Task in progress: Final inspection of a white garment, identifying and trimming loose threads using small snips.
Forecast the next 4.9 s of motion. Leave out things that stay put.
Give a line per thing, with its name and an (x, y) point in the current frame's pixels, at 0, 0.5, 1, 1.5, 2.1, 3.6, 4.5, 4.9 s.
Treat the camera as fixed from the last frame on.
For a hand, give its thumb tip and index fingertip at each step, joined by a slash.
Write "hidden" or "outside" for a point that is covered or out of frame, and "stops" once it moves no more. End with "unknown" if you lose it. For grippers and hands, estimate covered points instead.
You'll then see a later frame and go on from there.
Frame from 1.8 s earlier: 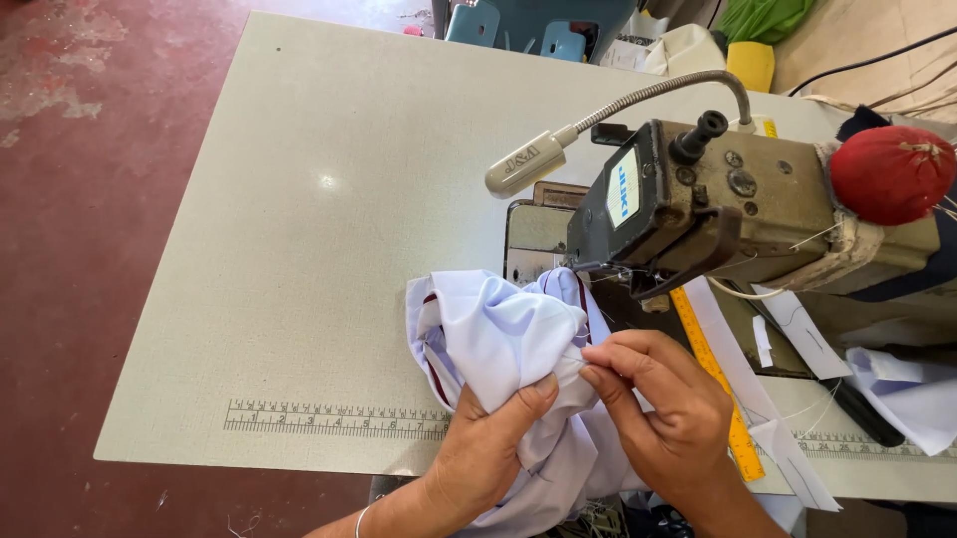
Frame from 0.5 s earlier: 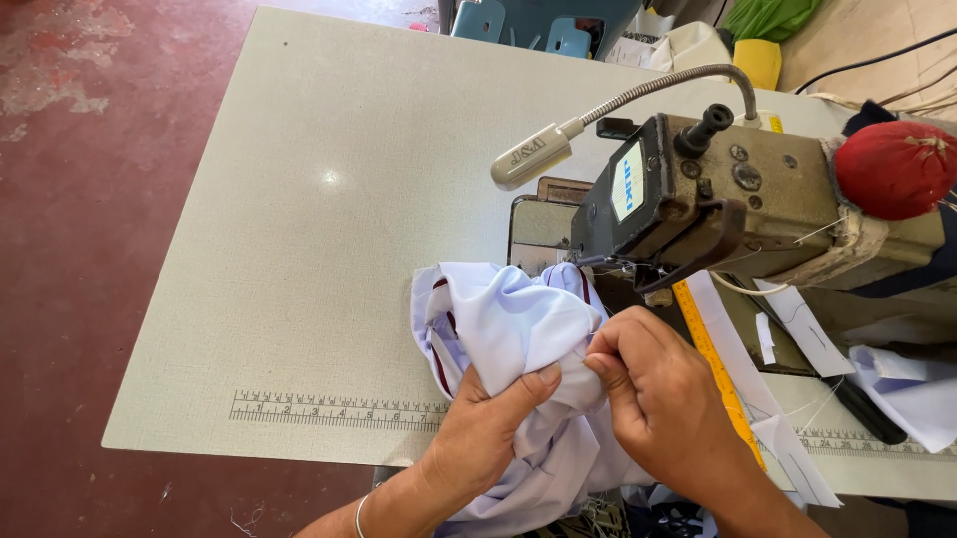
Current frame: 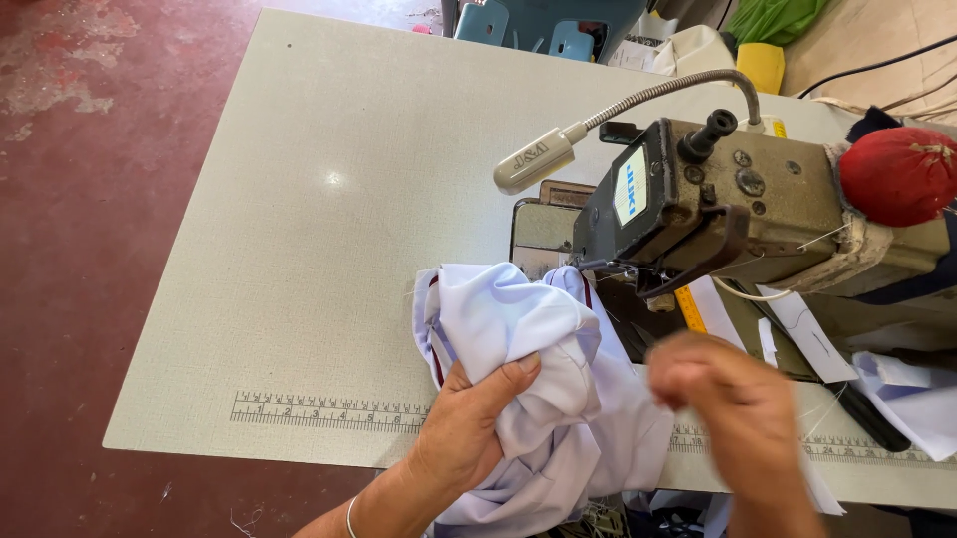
white garment: (531, 389) (524, 378) (533, 391) (529, 391) (531, 387) (475, 368) (299, 433) (377, 405)
left hand: (532, 363)/(541, 324) (545, 372)/(553, 341) (520, 358)/(523, 317) (527, 361)/(531, 326) (510, 349)/(513, 315) (455, 442)/(409, 398) (227, 396)/(252, 277) (4, 405)/(124, 343)
right hand: (682, 373)/(660, 398) (592, 358)/(601, 374) (675, 378)/(646, 388) (609, 382)/(599, 375) (817, 493)/(799, 530) (525, 467)/(518, 469) (433, 448)/(433, 337) (500, 354)/(487, 341)

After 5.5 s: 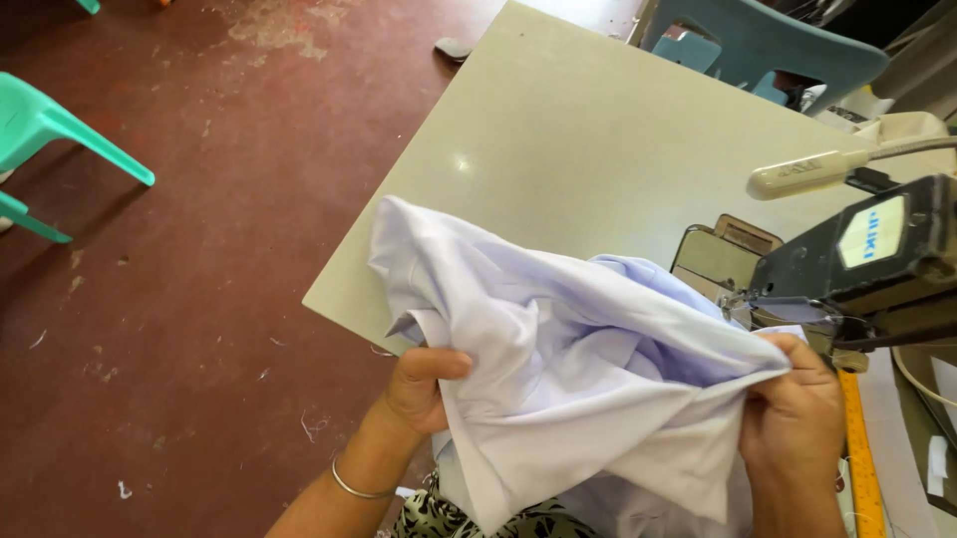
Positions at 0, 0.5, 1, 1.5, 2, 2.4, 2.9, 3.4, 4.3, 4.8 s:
white garment: (576, 374) (572, 360) (574, 330) (563, 319) (573, 313) (577, 311) (570, 305) (589, 314) (598, 311) (597, 314)
left hand: (468, 368)/(505, 331) (402, 231)/(462, 194) (373, 255)/(466, 269) (435, 299)/(483, 279) (513, 297)/(564, 284) (591, 356)/(641, 340) (664, 331)/(665, 293) (699, 353)/(689, 322) (727, 363)/(729, 369) (722, 365)/(722, 365)
right hand: (735, 364)/(753, 344) (730, 332)/(743, 306) (698, 246)/(682, 207) (548, 452)/(591, 351) (776, 356)/(765, 334) (763, 345)/(745, 318) (721, 345)/(729, 295) (731, 391)/(725, 397) (778, 417)/(760, 420) (778, 421)/(761, 422)

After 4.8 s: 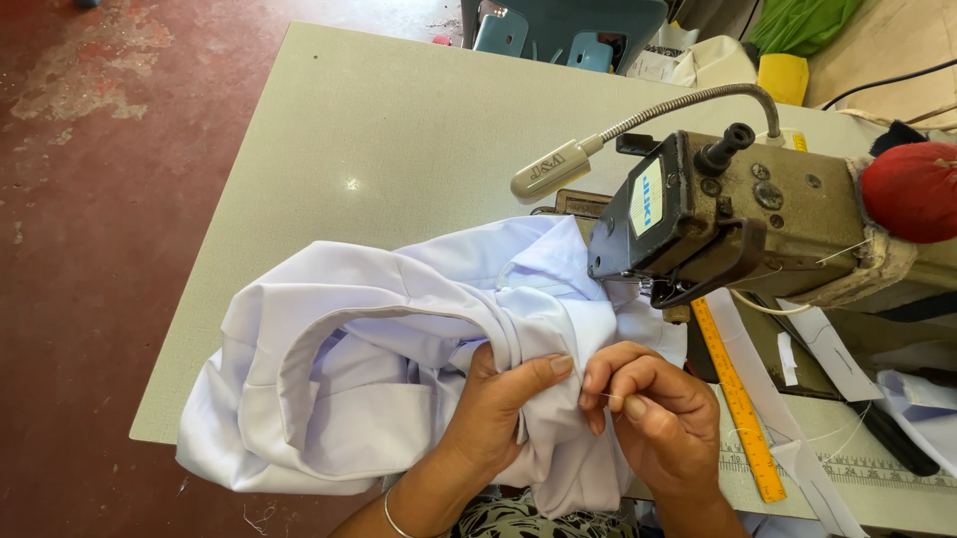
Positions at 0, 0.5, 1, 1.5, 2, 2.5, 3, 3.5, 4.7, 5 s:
left hand: (570, 363)/(570, 363) (566, 364)/(563, 356) (562, 353)/(548, 336) (528, 325)/(530, 326) (530, 326)/(526, 323) (550, 349)/(540, 343) (544, 333)/(533, 340) (532, 315)/(531, 317) (596, 396)/(592, 398) (540, 383)/(570, 360)
right hand: (628, 403)/(614, 409) (618, 404)/(603, 411) (612, 414)/(595, 423) (592, 426)/(583, 438) (589, 421)/(576, 431) (546, 385)/(556, 397) (545, 391)/(570, 415) (566, 388)/(580, 403) (612, 397)/(608, 426) (617, 408)/(615, 432)

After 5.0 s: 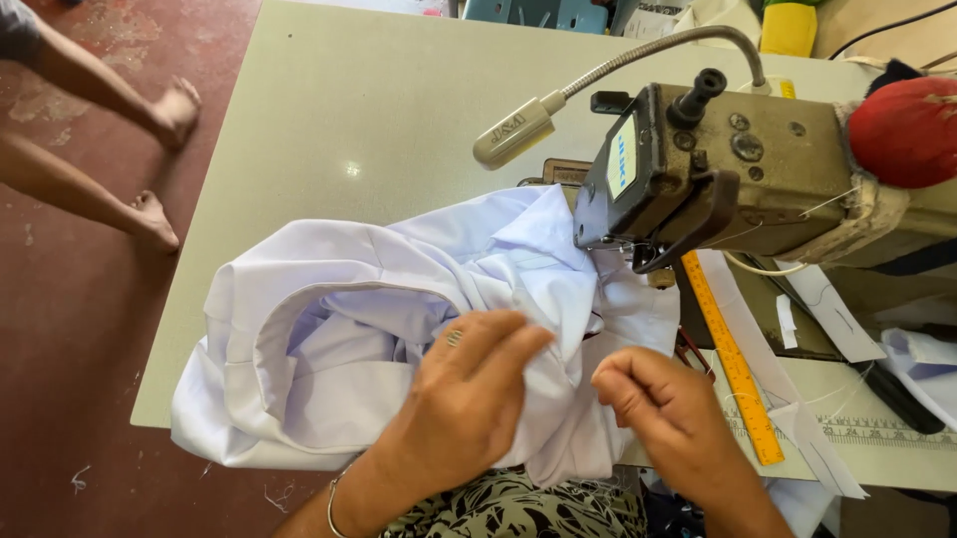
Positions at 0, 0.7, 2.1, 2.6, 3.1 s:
small red-handled thread snips: (694, 356) hidden hidden (612, 436) (572, 405)
left hand: (512, 355)/(542, 331) (524, 384)/(512, 408) (521, 392)/(512, 401) (525, 396)/(515, 406) (516, 399)/(513, 410)
right hand: (600, 378)/(600, 402) (655, 373)/(652, 349) (707, 356)/(713, 333) (599, 459)/(578, 443) (574, 393)/(533, 413)

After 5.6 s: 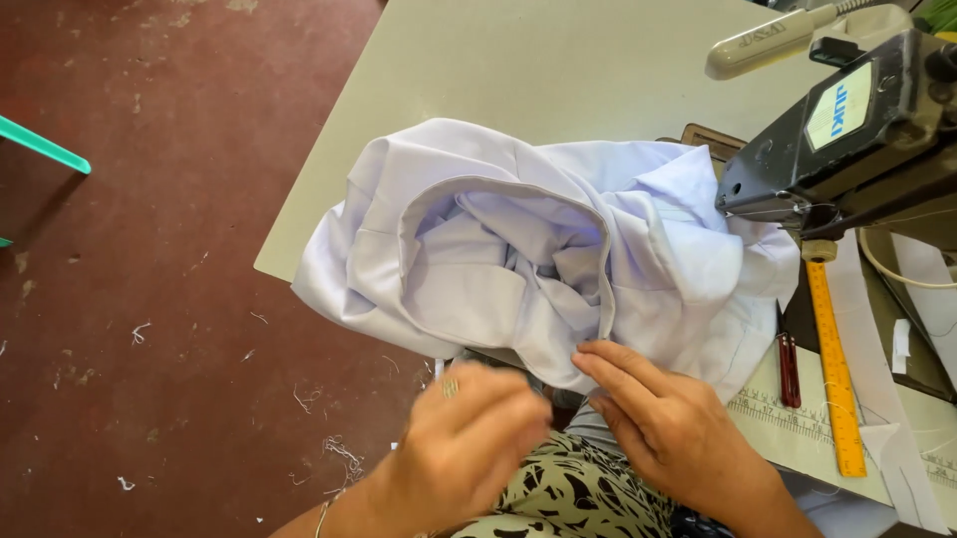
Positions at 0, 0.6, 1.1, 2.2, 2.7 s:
white garment: (546, 262) (544, 265) (544, 256) (539, 284) (563, 304)
left hand: (532, 429)/(539, 433) (539, 407)/(514, 414) (560, 289)/(579, 263) (371, 292)/(401, 229) (551, 342)/(569, 295)
right hand: (598, 400)/(578, 355) (612, 379)/(593, 351) (637, 401)/(617, 376) (740, 273)/(734, 261) (665, 337)/(660, 308)

